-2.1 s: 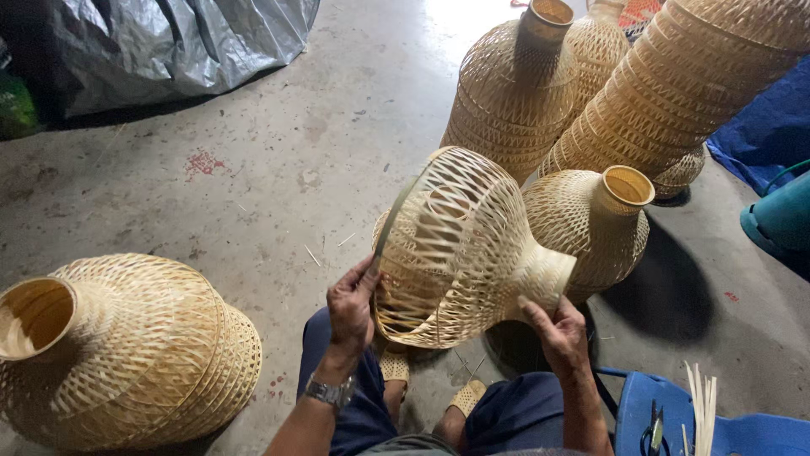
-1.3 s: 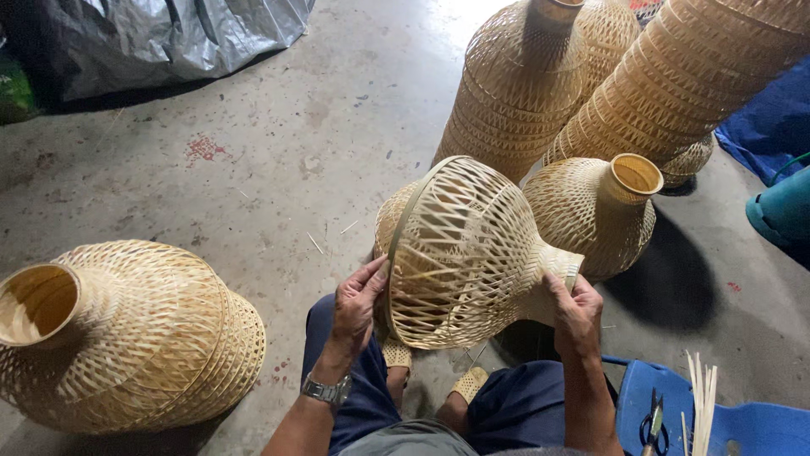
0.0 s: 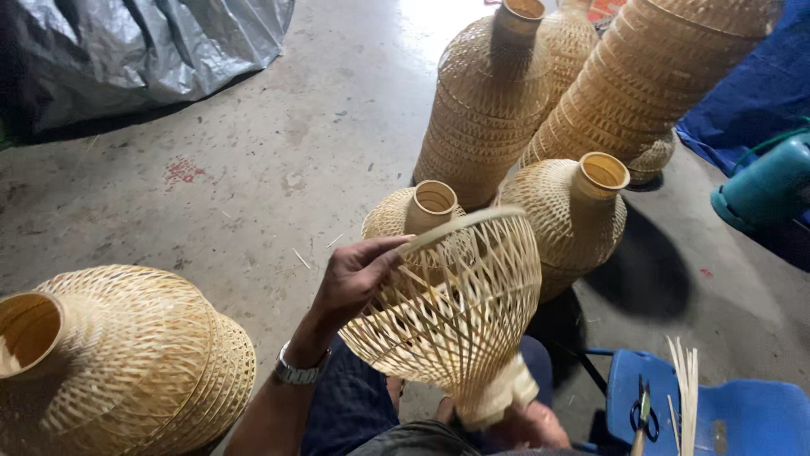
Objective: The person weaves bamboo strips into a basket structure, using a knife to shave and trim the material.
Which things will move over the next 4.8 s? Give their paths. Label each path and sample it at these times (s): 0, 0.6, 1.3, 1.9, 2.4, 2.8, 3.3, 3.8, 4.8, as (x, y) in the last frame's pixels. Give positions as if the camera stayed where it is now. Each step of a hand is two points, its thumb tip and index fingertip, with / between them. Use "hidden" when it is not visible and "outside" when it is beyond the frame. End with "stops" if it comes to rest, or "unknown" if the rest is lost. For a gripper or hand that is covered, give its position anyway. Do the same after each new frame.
open-weave bamboo basket: (453, 310) (460, 339) (443, 342) (445, 342) (444, 346) (443, 347) (444, 347) (444, 345) (440, 339)
left hand: (396, 256)/(408, 240) (416, 272)/(432, 264) (397, 267)/(421, 260) (418, 275)/(429, 265) (418, 273)/(429, 271) (420, 276)/(432, 273) (419, 280)/(433, 270) (414, 273)/(429, 266) (415, 271)/(421, 263)
right hand: (499, 392)/(491, 387) (543, 427)/(535, 414) (455, 314)/(461, 302) (455, 309)/(465, 315) (434, 295)/(448, 300) (438, 292)/(452, 299) (433, 291)/(443, 287) (441, 291)/(447, 292) (449, 332)/(454, 309)

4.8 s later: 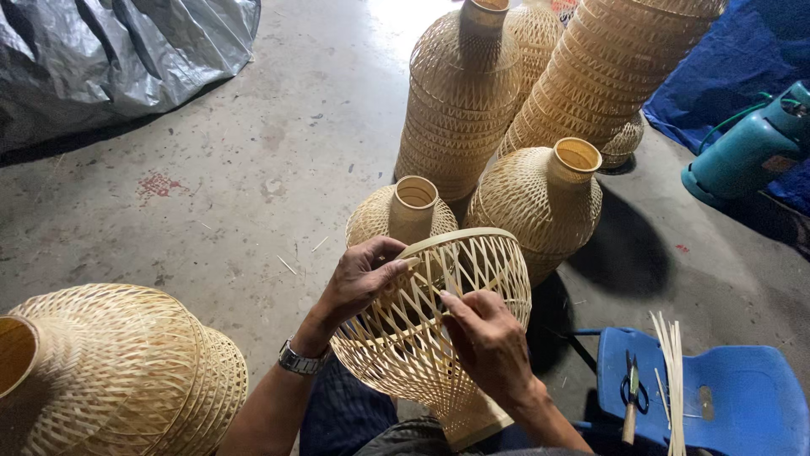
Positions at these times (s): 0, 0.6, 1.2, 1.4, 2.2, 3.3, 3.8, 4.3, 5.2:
open-weave bamboo basket: (433, 327) (434, 323) (432, 321) (433, 319) (428, 290) (440, 280) (428, 296) (438, 294) (443, 315)
knife with wooden handle: (632, 393) (632, 393) (632, 393) (632, 393) (632, 393) (639, 384) (634, 387) (633, 391) (572, 266)
left hand: (405, 263)/(410, 255) (401, 256)/(409, 251) (393, 251)/(407, 249) (387, 252)/(401, 244) (367, 232)/(383, 233) (371, 258)/(374, 244) (342, 270)/(351, 257) (361, 268)/(369, 259) (384, 260)/(398, 249)
right hand: (441, 319)/(445, 297) (466, 303)/(458, 285) (452, 319)/(452, 294) (454, 318)/(454, 292) (520, 311)/(522, 291) (599, 407)/(620, 404) (608, 414)/(632, 390) (600, 388)/(607, 385) (579, 325)/(567, 305)

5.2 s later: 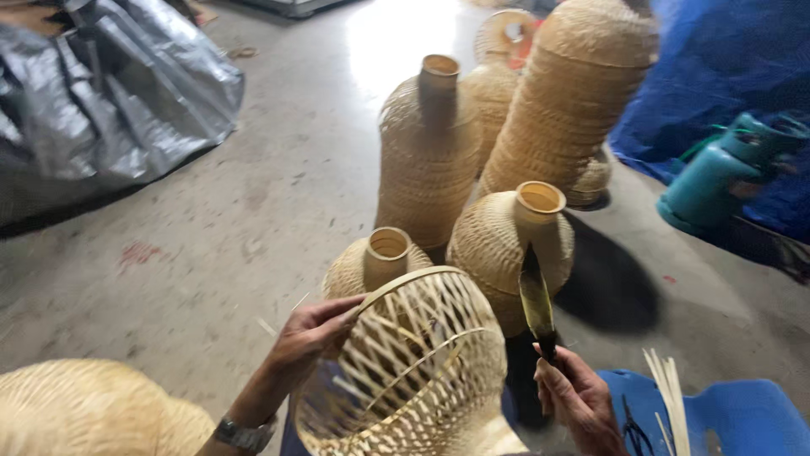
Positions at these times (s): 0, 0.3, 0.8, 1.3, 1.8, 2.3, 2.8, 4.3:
open-weave bamboo basket: (411, 367) (396, 375) (398, 380) (395, 379) (390, 376) (391, 375) (389, 369) (390, 368)
knife with wooden handle: (538, 310) (436, 333) (417, 349) (407, 344) (391, 337) (392, 336) (417, 358) (399, 350)
left hand: (350, 314)/(366, 301) (342, 315)/(355, 309) (341, 319)/(349, 321) stops
right hand: (552, 371)/(540, 350) (491, 392)/(482, 351) (491, 402)/(459, 361) (487, 395)/(452, 350) (467, 386)/(433, 349) (466, 386)/(431, 348) (488, 422)/(458, 376) (465, 403)/(440, 367)

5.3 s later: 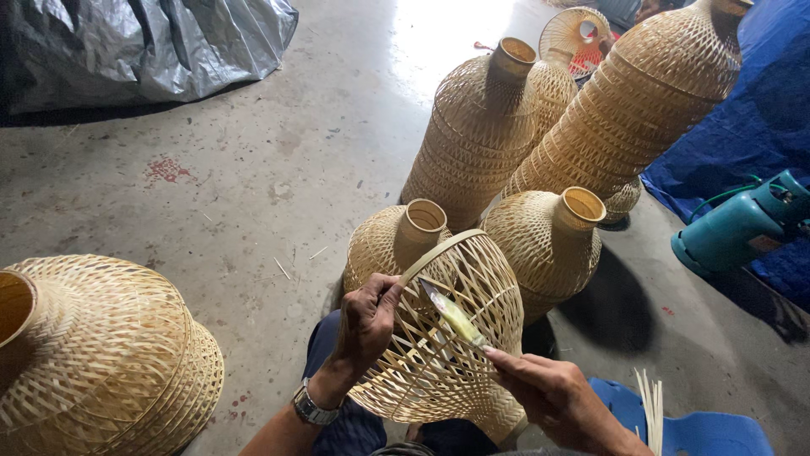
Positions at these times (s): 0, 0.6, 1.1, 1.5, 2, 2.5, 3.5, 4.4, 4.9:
open-weave bamboo basket: (443, 337) (439, 332) (442, 333) (443, 335) (446, 337) (445, 339) (445, 338) (442, 327) (454, 356)
knife with wooden handle: (461, 323) (467, 335) (462, 332) (463, 332) (469, 333) (466, 323) (453, 315) (547, 313) (453, 269)
left hand: (398, 283)/(402, 284) (395, 281)/(396, 285) (399, 286)/(401, 288) (402, 288)/(405, 290) (402, 288)/(404, 290) (399, 284)/(400, 286) (396, 284)/(399, 288) (392, 280)/(395, 265) (419, 305)/(420, 283)
right hand: (503, 382)/(487, 351) (515, 407)/(496, 353) (505, 399)/(494, 355) (507, 402)/(494, 354) (512, 402)/(497, 350) (507, 387)/(492, 344) (492, 375)/(475, 340) (536, 380)/(538, 335) (454, 320)/(461, 301)

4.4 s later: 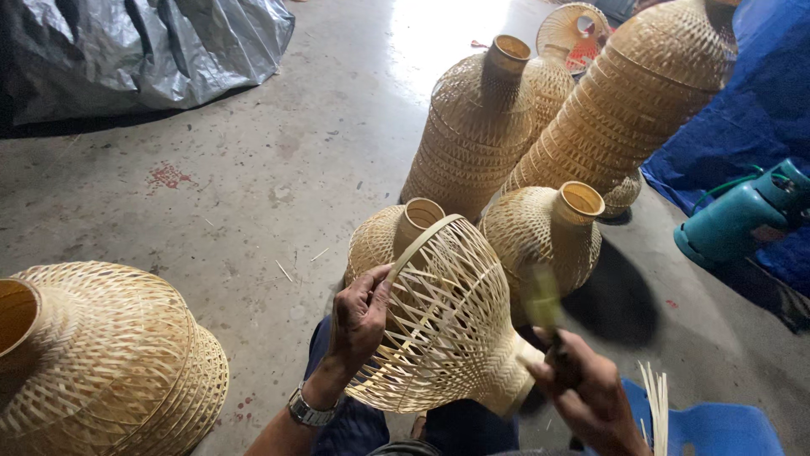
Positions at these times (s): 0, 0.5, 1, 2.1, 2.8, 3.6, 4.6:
open-weave bamboo basket: (440, 324) (453, 352) (448, 353) (451, 346) (454, 342) (441, 342) (447, 332)
knife with wooden handle: (545, 308) (449, 266) (409, 268) (390, 286) (380, 299) (506, 254) (585, 289)
left hand: (389, 279)/(393, 263) (417, 302)/(418, 281) (416, 305)/(417, 288) (416, 304)/(422, 285) (416, 304)/(424, 278) (401, 303)/(399, 276) (391, 291)/(397, 281)
right hand: (536, 374)/(537, 329) (453, 317)/(459, 298) (447, 312)/(447, 290) (438, 316)/(442, 291) (442, 312)/(442, 290) (502, 291)/(509, 282) (566, 330)/(561, 313)

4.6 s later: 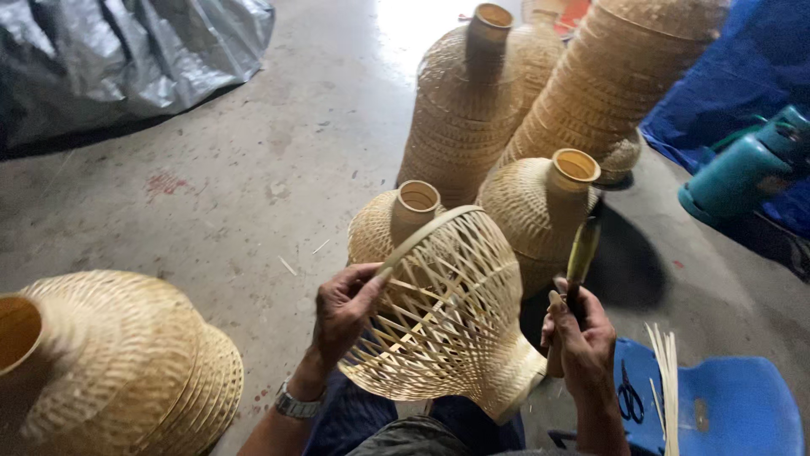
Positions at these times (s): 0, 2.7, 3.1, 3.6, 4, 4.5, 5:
knife with wooden handle: (580, 260) (569, 425) stops
right hand: (561, 302)/(557, 286) (622, 427)/(625, 436) (600, 400)/(601, 399) (481, 317)/(478, 298) (417, 302)/(417, 289) (416, 302)/(419, 291) (422, 304)/(409, 290)

